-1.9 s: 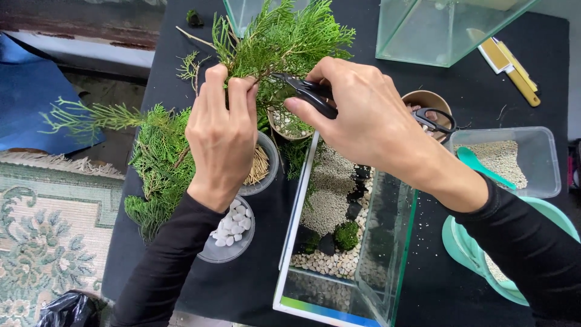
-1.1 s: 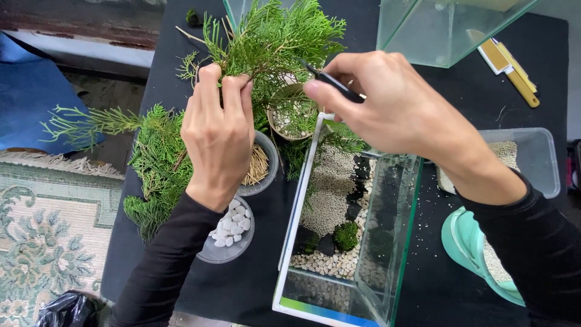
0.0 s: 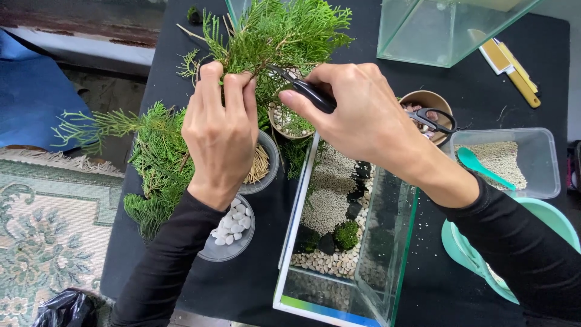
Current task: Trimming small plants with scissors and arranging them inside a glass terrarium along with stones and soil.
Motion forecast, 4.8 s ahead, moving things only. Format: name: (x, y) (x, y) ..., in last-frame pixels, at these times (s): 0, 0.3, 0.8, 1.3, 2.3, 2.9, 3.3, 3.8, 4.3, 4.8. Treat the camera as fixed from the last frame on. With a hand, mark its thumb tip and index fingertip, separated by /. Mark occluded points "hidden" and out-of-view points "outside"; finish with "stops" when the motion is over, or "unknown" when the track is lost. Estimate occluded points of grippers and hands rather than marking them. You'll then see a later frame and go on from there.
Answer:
black-handled cutting pliers: (306, 90) (305, 87) (307, 87) (305, 90) (300, 92) (297, 92) (310, 85) (302, 86) (299, 112) (292, 82)
right hand: (280, 94)/(319, 116) (281, 97)/(309, 91) (281, 89)/(317, 117) (279, 93)/(302, 103) (274, 99)/(310, 118) (274, 100)/(305, 105) (286, 86)/(334, 109) (279, 86)/(320, 125) (282, 80)/(284, 130) (281, 84)/(316, 139)

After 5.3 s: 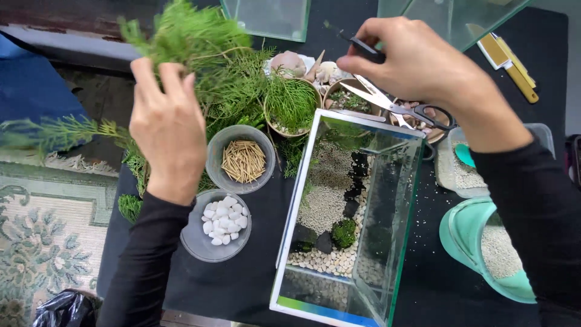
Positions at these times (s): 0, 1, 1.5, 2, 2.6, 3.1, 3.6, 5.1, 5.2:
black-handled cutting pliers: (363, 47) (295, 28) (340, 37) (337, 37) (345, 72) (340, 74) (336, 77) (318, 61) (324, 56)
large green conifer branch: (177, 55) (178, 122) stops
small green conifer sprig: (289, 102) (288, 86) (282, 77) (279, 72) (270, 71) (271, 72) (270, 73) (286, 87) (286, 88)
left hand: (190, 74)/(175, 73) (257, 85)/(227, 65) (281, 90)/(265, 74) (273, 87)/(259, 55) (265, 83)/(257, 76) (266, 82)/(258, 78) (262, 83)/(258, 81) (280, 92)/(273, 90) (278, 96)/(273, 91)
right hand: (338, 63)/(356, 60) (290, 55)/(287, 42) (303, 67)/(315, 56) (303, 61)/(318, 50) (334, 80)/(347, 58) (334, 85)/(345, 57) (328, 81)/(340, 66) (318, 73)/(307, 66) (319, 67)/(309, 59)

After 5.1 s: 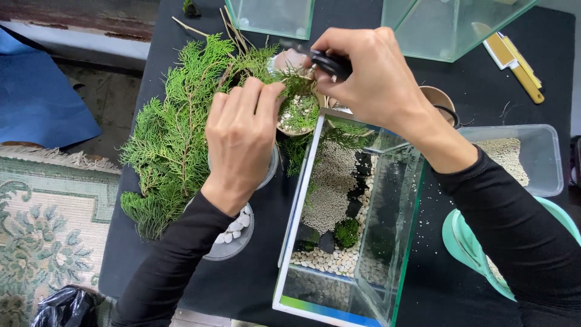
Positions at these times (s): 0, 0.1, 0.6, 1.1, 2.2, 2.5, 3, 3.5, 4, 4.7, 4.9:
black-handled cutting pliers: (323, 60) (329, 55) (331, 68) (320, 84) (316, 73) (327, 64) (332, 67) (336, 62) (328, 72) (343, 57) (337, 64)
small green conifer sprig: (290, 85) (291, 87) (283, 83) (282, 87) (279, 82) (272, 71) (275, 76) (280, 75) (279, 81) stops
left hand: (285, 91)/(277, 89) (282, 94)/(277, 90) (276, 90)/(268, 84) (276, 89)/(267, 84) (273, 92)/(264, 82) (285, 91)/(261, 64) (291, 89)/(275, 93) (292, 95)/(279, 95) (283, 100)/(280, 95) (278, 97)/(275, 98) (278, 96)/(277, 101)
right hand: (323, 72)/(311, 65) (323, 66)/(314, 57) (308, 76)/(313, 72) (307, 97)/(309, 82) (301, 89)/(298, 72) (305, 86)/(310, 80) (308, 86)/(304, 86) (305, 90)/(303, 76) (315, 84)/(300, 70) (335, 63)/(335, 59) (316, 68)/(315, 60)

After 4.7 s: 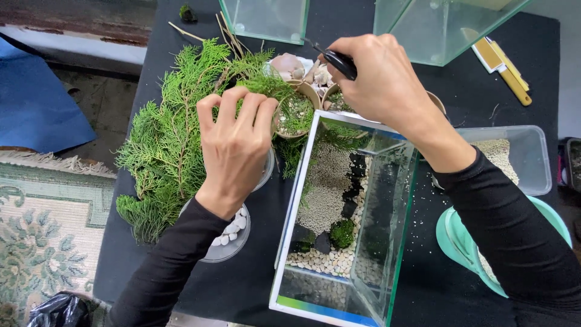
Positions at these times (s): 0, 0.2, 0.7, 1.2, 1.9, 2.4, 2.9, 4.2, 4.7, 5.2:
black-handled cutting pliers: (337, 61) (331, 67) (328, 73) (359, 53) (325, 72) (320, 72) (350, 57) (320, 98) (320, 115) (373, 88)
small green conifer sprig: (271, 87) (274, 87) (280, 77) (305, 44) (278, 55) (268, 44) (269, 41) (273, 40) (275, 40) (291, 37)
left hand: (274, 99)/(271, 101) (274, 98)/(273, 103) (281, 99)/(277, 88) (300, 114)/(277, 104) (273, 99)/(260, 100) (268, 100)/(259, 97) (264, 96)/(252, 94) (260, 92)/(253, 94) (261, 94)/(253, 93) (266, 94)/(256, 91)
right hand: (329, 67)/(329, 62) (311, 71)/(310, 64) (314, 87)/(310, 79) (308, 84)/(311, 76) (279, 87)/(273, 86) (279, 81)/(273, 89) (324, 69)/(319, 66) (312, 108)/(320, 82) (313, 126)/(316, 99) (367, 102)/(371, 73)

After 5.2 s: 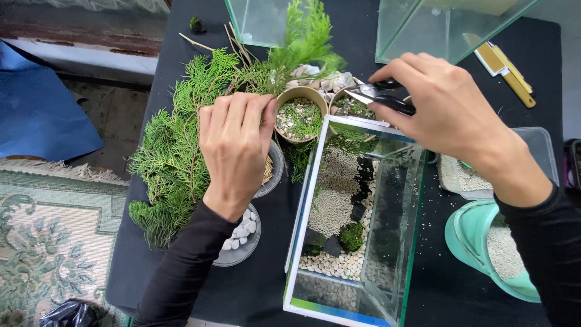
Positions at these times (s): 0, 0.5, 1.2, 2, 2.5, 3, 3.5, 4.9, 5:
black-handled cutting pliers: (383, 94) (388, 98) (399, 76) (439, 82) (472, 160) (481, 163) stops
small green conifer sprig: (301, 47) (307, 64) (302, 66) (305, 71) (308, 74) (325, 80) (323, 83) (333, 60) (331, 59)
left hand: (277, 101)/(268, 99) (281, 105)/(269, 97) (279, 102)/(271, 99) (279, 103)/(272, 98) (280, 106)/(276, 100) (288, 110)/(285, 101) (284, 105)/(278, 98) (303, 52)/(293, 60) (301, 59)/(291, 60)
right hand: (374, 108)/(378, 80) (375, 108)/(378, 84) (380, 86)/(391, 65) (432, 91)/(450, 87) (470, 162)/(467, 155) (413, 112)/(424, 63) (307, 102)/(321, 85) (334, 64)/(333, 34) (337, 62)/(342, 35)

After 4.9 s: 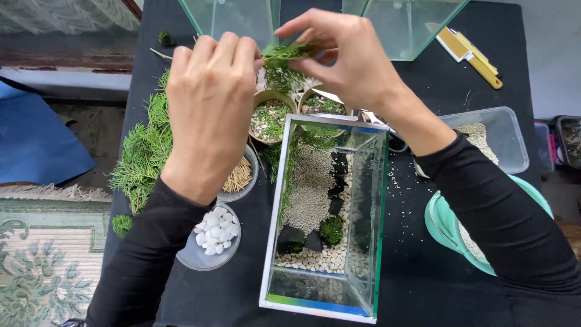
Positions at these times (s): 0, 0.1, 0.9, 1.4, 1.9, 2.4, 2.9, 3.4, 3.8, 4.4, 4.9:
small green conifer sprig: (284, 60) (283, 59) (278, 67) (266, 67) (282, 68) (283, 75) (277, 72) (276, 76) (273, 62) (277, 64) (275, 51)
black-handled steel scissors: (377, 123) (377, 123) (367, 107) (380, 85) (361, 73) (331, 81) (329, 87) (334, 92) (338, 85) (326, 84) (325, 85)
left hand: (254, 55)/(245, 63) (255, 62)/(244, 63) (246, 68)/(238, 66) (232, 65)/(231, 59) (250, 63)/(243, 63) (251, 76)/(247, 67) (244, 69)/(242, 64) (246, 72)/(241, 69) (240, 64)/(234, 62) (245, 68)/(239, 63) (241, 63)/(237, 60)
right hand: (285, 63)/(279, 35) (289, 61)/(288, 36) (395, 142)/(379, 106) (405, 126)/(403, 86) (377, 116)/(376, 62) (365, 96)/(341, 68) (365, 90)/(342, 77) (366, 90)/(342, 83) (358, 116)/(349, 74) (359, 84)/(339, 79) (345, 123)/(338, 82)

